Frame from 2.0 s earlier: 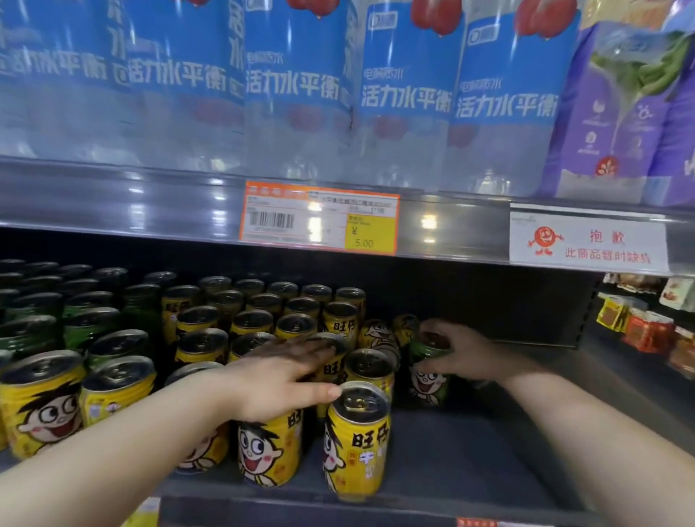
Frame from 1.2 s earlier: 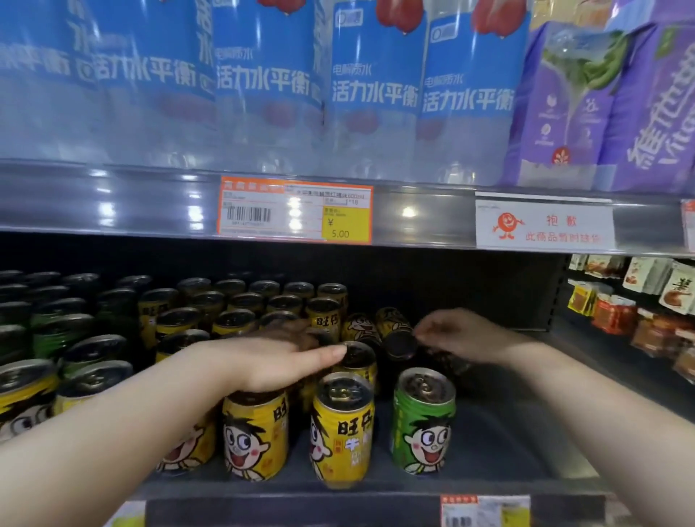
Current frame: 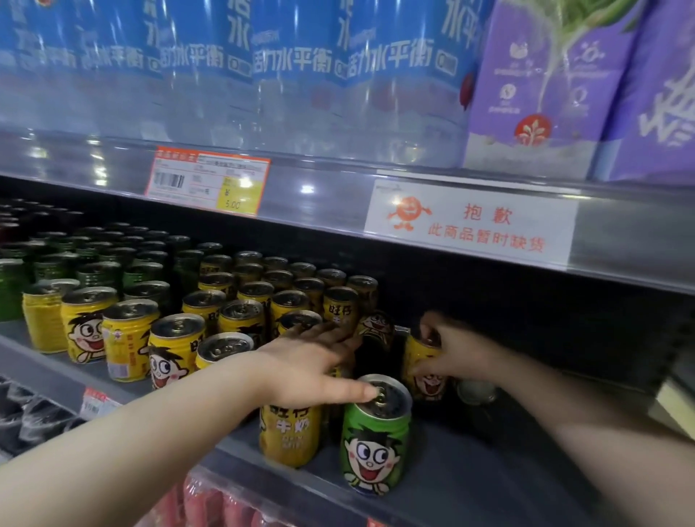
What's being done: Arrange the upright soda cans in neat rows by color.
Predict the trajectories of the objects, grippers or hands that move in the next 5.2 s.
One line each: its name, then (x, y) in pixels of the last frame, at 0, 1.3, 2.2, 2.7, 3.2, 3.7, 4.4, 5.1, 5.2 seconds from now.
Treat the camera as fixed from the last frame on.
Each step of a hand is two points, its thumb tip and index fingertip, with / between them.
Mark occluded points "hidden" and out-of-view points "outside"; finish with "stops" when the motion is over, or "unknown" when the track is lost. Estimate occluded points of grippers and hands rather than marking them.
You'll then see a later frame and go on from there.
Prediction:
green cartoon milk can: (376, 435) (376, 435) (376, 435) (376, 435) (380, 434) (372, 412) outside outside outside
yellow cartoon milk can: (426, 366) (443, 426) stops
yellow cartoon milk can: (375, 329) (376, 327) (385, 360) (385, 360) (385, 360) (385, 360) (385, 360) hidden hidden
green cartoon milk can: (476, 389) (476, 389) (452, 352) (508, 415) (551, 469) (562, 519) outside outside outside
left hand: (372, 391)/(369, 334) (373, 389)/(368, 331) (373, 389)/(372, 335) (386, 386)/(383, 342) (396, 475)/(372, 372) (397, 461)/(372, 359) outside outside outside
right hand: (408, 369)/(424, 338) (361, 335)/(368, 306) (430, 361)/(459, 332) (469, 434)/(497, 376) (510, 499)/(561, 437) outside/(583, 459) outside/(129, 524) outside outside

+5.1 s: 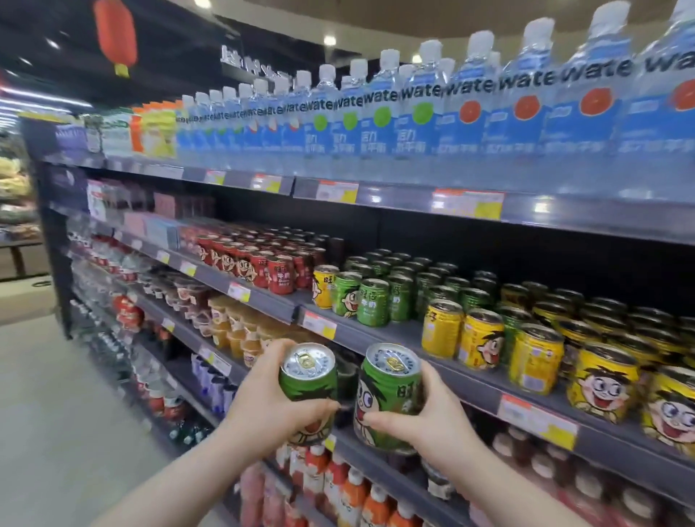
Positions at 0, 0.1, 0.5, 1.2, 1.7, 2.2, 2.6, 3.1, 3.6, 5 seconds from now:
green cartoon milk can: (308, 391) (295, 370) (308, 322) (326, 279) (290, 256) (300, 264) (321, 282) stops
green cartoon milk can: (388, 397) (371, 375) (392, 313) (401, 310) stops
yellow cartoon milk can: (325, 286) (325, 286) (325, 286) (325, 286) (329, 290) (347, 255) (372, 264) (467, 280) (578, 303) outside
left hand: (344, 405)/(311, 352) (324, 384)/(297, 335) (328, 333)/(311, 299) (338, 291)/(332, 262) (301, 267)/(298, 240) (312, 272)/(306, 247) (331, 290)/(331, 259) (422, 294)/(441, 267) (492, 322)/(500, 294) (584, 342)/(577, 308)
right hand: (362, 418)/(393, 362) (343, 393)/(376, 340) (370, 318)/(407, 287) (384, 303)/(420, 281) (311, 283)/(330, 255) (323, 252)/(347, 223) (345, 257)/(371, 228) (435, 269)/(475, 235) (543, 288)/(593, 257) (673, 309)/outside

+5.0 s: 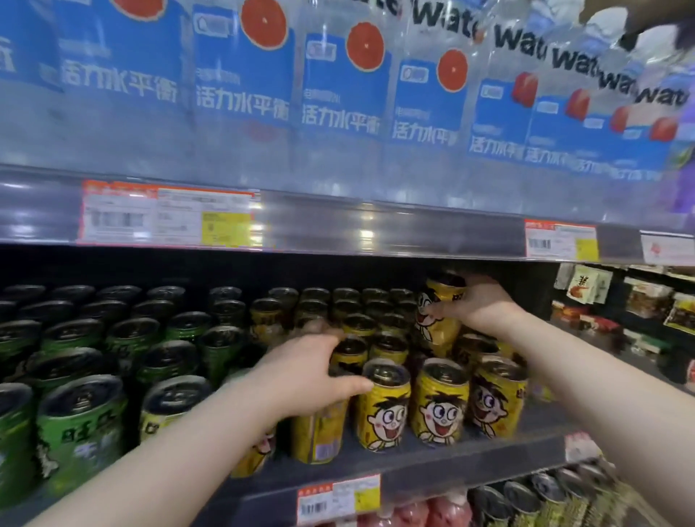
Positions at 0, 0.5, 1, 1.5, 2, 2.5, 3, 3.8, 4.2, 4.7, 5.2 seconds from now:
yellow cartoon milk can: (440, 313) (472, 295) hidden hidden hidden hidden hidden hidden hidden hidden hidden
green cartoon milk can: (284, 366) (284, 366) (284, 366) (284, 366) (289, 343) (328, 307) (306, 311) (243, 432) (248, 412) stops
yellow cartoon milk can: (174, 411) (174, 411) (174, 411) (174, 411) (174, 411) (174, 411) (183, 445) (176, 403) (281, 318) (551, 324) (549, 383)
yellow cartoon milk can: (254, 451) (254, 451) (254, 451) (254, 451) (254, 421) (279, 393) (300, 372) hidden hidden hidden hidden
left hand: (378, 381)/(350, 328) (420, 388)/(411, 346) (420, 390)/(409, 350) (302, 387)/(266, 346) (268, 419)/(240, 360) (287, 392)/(270, 360) (260, 374)/(241, 339) (208, 404)/(182, 336) (311, 319)/(287, 256) (454, 383)/(436, 325) (521, 398)/(516, 356)
right hand: (420, 305)/(441, 266) (452, 304)/(460, 264) (443, 333)/(442, 306) (291, 360)/(271, 316) (278, 336)/(279, 314) (317, 289)/(325, 259) (297, 293)/(302, 267) (232, 428)/(212, 369) (262, 341)/(271, 258) (518, 336)/(543, 289) (523, 394)/(539, 351)

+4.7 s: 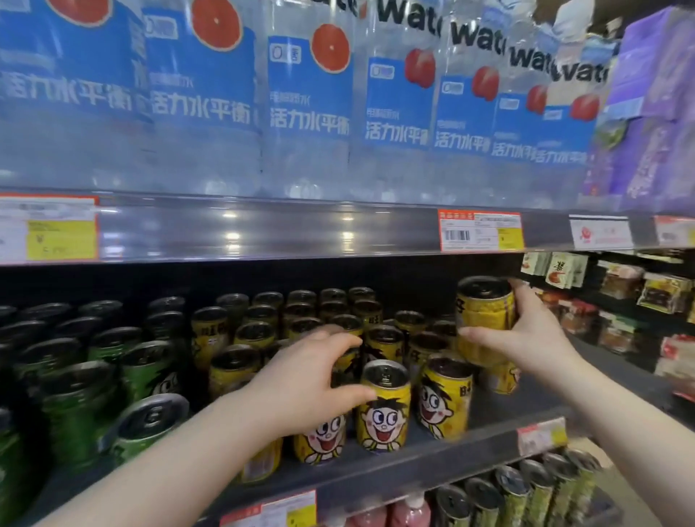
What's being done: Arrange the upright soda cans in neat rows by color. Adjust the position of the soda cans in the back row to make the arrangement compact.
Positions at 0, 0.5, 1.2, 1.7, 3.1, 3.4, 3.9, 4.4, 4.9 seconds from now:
yellow cartoon milk can: (485, 318) (496, 378) (491, 391) (491, 391) hidden hidden hidden hidden hidden
left hand: (383, 389)/(371, 327) (464, 397)/(462, 352) (411, 359)/(392, 338) (248, 411)/(237, 390) outside outside outside outside outside
right hand: (456, 333)/(484, 281) (472, 391)/(489, 345) (411, 345)/(398, 326) (270, 373)/(261, 346) outside outside outside outside outside

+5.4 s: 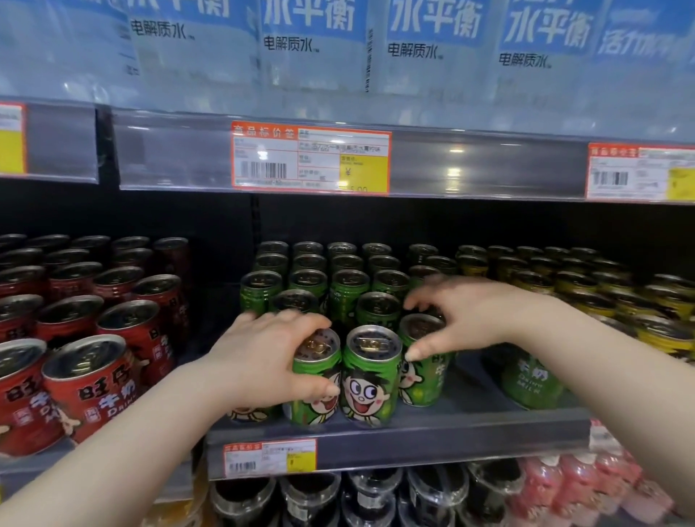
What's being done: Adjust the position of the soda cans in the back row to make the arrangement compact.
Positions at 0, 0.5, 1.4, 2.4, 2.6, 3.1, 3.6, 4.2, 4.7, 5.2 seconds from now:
green cartoon milk can: (421, 361) (428, 372) stops
green cartoon milk can: (532, 376) (532, 376) (532, 376) (532, 376) (532, 376) (532, 376) (532, 376) (532, 376) (532, 376) (549, 369)
green cartoon milk can: (294, 304) (294, 304) (287, 308) (272, 310) (276, 310) (323, 309) stops
green cartoon milk can: (378, 310) (378, 310) hidden (327, 308) (320, 308) (343, 308) (366, 309) stops
green cartoon milk can: hidden hidden hidden hidden hidden hidden hidden (463, 314) (412, 309) (413, 305)
left hand: (346, 388)/(338, 309) (392, 381)/(379, 307) (296, 322)/(278, 288) (287, 312)/(280, 288) (294, 318)/(283, 291) (330, 309)/(335, 291) (327, 307)/(333, 297) (325, 307)/(333, 297) (325, 307)/(333, 296) (332, 291)/(323, 293)
right hand: (403, 354)/(392, 300) (434, 390)/(390, 316) (297, 324)/(299, 304) (326, 322)/(316, 283) (315, 322)/(311, 285) (411, 307)/(423, 287) (358, 319)/(354, 283) (448, 313)/(455, 286) (402, 321)/(398, 286) (512, 357)/(495, 313)

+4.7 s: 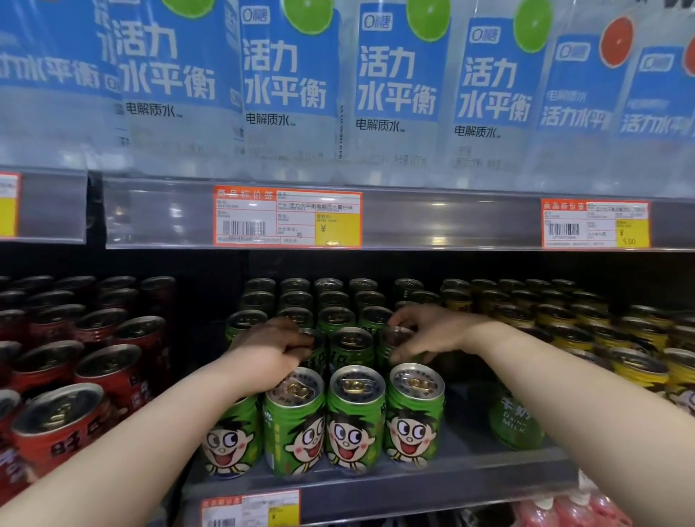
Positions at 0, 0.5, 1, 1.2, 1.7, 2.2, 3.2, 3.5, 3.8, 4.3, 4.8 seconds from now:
green cartoon milk can: (516, 416) (528, 410) (474, 410) (474, 410) (467, 410) stops
green cartoon milk can: (413, 325) (413, 325) (413, 325) (413, 325) (416, 327) (424, 335) (445, 347) stops
left hand: (310, 347)/(319, 334) (317, 331)/(309, 332) (446, 408)/(421, 332) (447, 405)/(412, 335) (440, 379)/(409, 328) (438, 376)/(407, 329) (440, 375)/(407, 331) (426, 351)/(400, 339) (431, 340)/(408, 330) (432, 355)/(404, 329) (432, 355)/(405, 329)
right hand: (387, 359)/(384, 323) (495, 395)/(478, 349) (472, 422)/(434, 351) (467, 421)/(435, 356) (428, 328)/(420, 303) (425, 352)/(404, 307) (449, 370)/(420, 325) (452, 371)/(422, 330) (447, 370)/(419, 329) (440, 339)/(419, 324) (416, 313)/(410, 283)

